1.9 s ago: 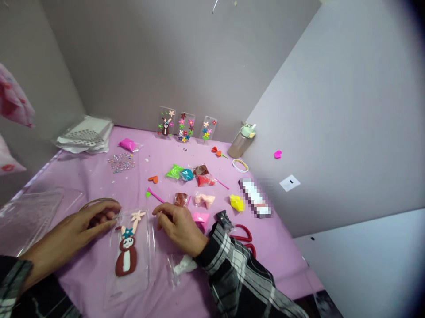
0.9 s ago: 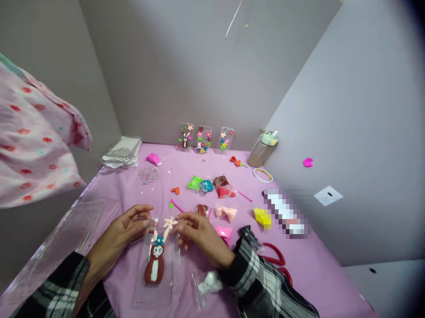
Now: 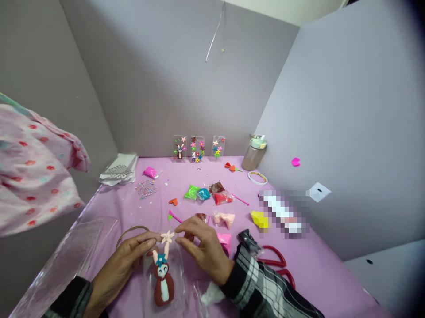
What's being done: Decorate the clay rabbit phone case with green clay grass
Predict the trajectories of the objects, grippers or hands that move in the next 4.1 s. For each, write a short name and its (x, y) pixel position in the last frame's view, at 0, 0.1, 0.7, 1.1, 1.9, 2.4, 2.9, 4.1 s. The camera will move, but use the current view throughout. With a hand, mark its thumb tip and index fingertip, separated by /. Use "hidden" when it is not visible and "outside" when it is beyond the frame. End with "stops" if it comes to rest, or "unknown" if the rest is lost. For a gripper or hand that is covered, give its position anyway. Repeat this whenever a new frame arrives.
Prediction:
clear phone case with clay rabbit: (164, 279) (164, 280) (165, 283) (165, 283) (164, 258) (164, 237) (168, 226) (160, 240)
left hand: (160, 242)/(163, 244) (160, 243)/(162, 246) (160, 241)/(166, 242) (162, 246)/(164, 247) (155, 233)/(161, 233) (158, 236)/(162, 235) (165, 247)/(168, 236) (144, 227)/(148, 223)
right hand: (176, 239)/(173, 235) (175, 239)/(171, 235) (175, 238)/(170, 233) (179, 237)/(167, 234) (175, 235)/(175, 237) (173, 240)/(175, 241) (179, 231)/(178, 225) (181, 228)/(181, 230)

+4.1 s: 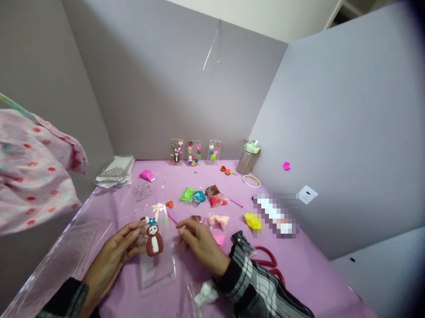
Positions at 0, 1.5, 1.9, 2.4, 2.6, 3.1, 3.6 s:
clear phone case with clay rabbit: (156, 241) (167, 225) stops
bag of peach clay: (218, 221) (218, 221) (218, 221) (218, 221) (216, 221) (167, 260) (160, 251)
left hand: (140, 228)/(144, 225) (156, 240)/(154, 231) (155, 239)/(152, 232) (151, 237)/(146, 229) (148, 234)/(145, 230) (162, 262)/(167, 252) (146, 254)/(145, 256)
right hand: (176, 229)/(176, 231) (181, 234)/(176, 227) (188, 234)/(178, 222) (224, 210)/(220, 207) (221, 221)/(219, 222) (169, 263)/(171, 266) (162, 265)/(157, 252)

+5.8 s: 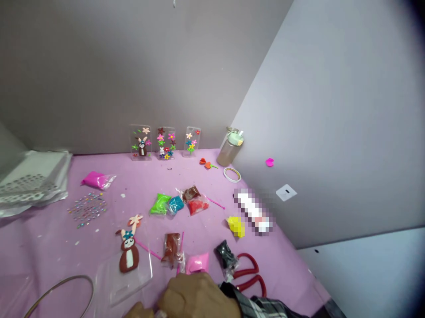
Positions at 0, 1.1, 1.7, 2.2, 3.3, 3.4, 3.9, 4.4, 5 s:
bag of peach clay: hidden outside outside (192, 226) stops
bag of green clay: (160, 204) (160, 204) (160, 204) (160, 204) (156, 281) (157, 283) (154, 273) stops
bag of teal clay: (175, 205) (175, 205) (175, 205) (175, 205) (158, 240) stops
right hand: outside/(165, 315) (153, 291)/(147, 304) (154, 301)/(163, 312) (180, 213)/(181, 211) (161, 283)/(160, 281) (163, 283)/(162, 279) (161, 292)/(162, 300) (158, 307)/(162, 303) (169, 294)/(168, 301)

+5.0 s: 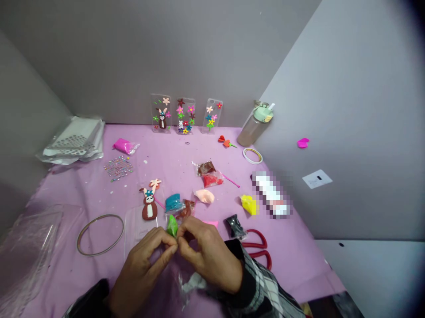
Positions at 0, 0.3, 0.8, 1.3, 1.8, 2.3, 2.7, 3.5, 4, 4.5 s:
bag of green clay: (172, 226) (176, 223) (179, 224) (177, 225) (177, 225) (178, 226) (181, 223) (179, 235) (179, 237) (180, 233)
left hand: (176, 244)/(174, 256) (177, 243)/(173, 247) (175, 234)/(173, 244) (176, 234)/(172, 244) (176, 237)/(175, 244) (177, 239)/(175, 248) (176, 237)/(173, 247) (168, 236)/(163, 233) (167, 240)/(167, 235) (168, 235)/(167, 231)
right hand: (180, 242)/(179, 246) (177, 236)/(177, 246) (174, 241)/(175, 243) (176, 242)/(177, 244) (174, 240)/(179, 244) (178, 240)/(181, 245) (180, 241)/(180, 247) (175, 242)/(173, 231) (176, 237)/(172, 239) (180, 235)/(176, 230)

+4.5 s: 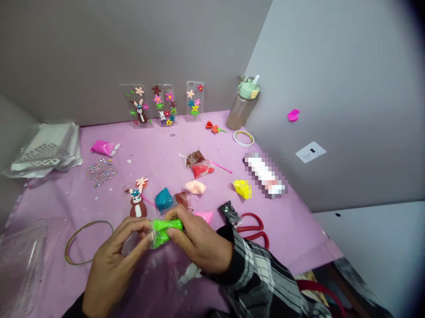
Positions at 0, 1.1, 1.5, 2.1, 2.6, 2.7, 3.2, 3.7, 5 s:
bag of green clay: (165, 231) (172, 215) (179, 180) (183, 180) stops
small green clay strip: hidden (135, 242) (133, 229) (125, 228) (128, 231) (131, 230) (139, 237) (136, 232) (134, 234)
left hand: (154, 234)/(154, 230) (135, 235)/(137, 238) (135, 229)/(136, 224) (124, 228)/(127, 227) (129, 231)/(132, 237) (135, 233)/(137, 229) (136, 233)/(135, 254) (136, 234)/(138, 235) (136, 236)/(140, 233)
right hand: (167, 232)/(162, 227) (173, 214)/(168, 206) (181, 181)/(176, 180) (153, 213)/(143, 212) (134, 238)/(129, 226) (130, 247)/(126, 226) (132, 243)/(130, 239) (135, 233)/(137, 235) (138, 234)/(135, 233)

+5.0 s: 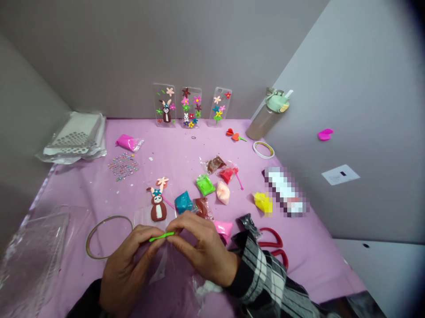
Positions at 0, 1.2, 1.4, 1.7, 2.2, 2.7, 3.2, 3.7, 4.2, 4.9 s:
small green clay strip: (161, 237) (165, 236) (166, 237) (165, 235) (162, 230) (157, 229) (158, 228) (158, 229) (158, 234) (163, 234)
left hand: (161, 239)/(165, 236) (160, 239)/(164, 235) (158, 240)/(163, 241) (159, 241)/(162, 236) (149, 239)/(153, 232) (150, 234)/(152, 232) (150, 231)/(153, 230) (151, 231)/(152, 231) (155, 236)/(160, 233) (155, 237)/(157, 235)
right hand: (167, 238)/(163, 236) (166, 240)/(163, 237) (165, 242)/(161, 237) (166, 239)/(162, 233) (165, 231)/(162, 231) (170, 226)/(165, 229) (173, 225)/(170, 230) (168, 228)/(167, 231) (162, 237)/(159, 236) (164, 235)/(160, 237)

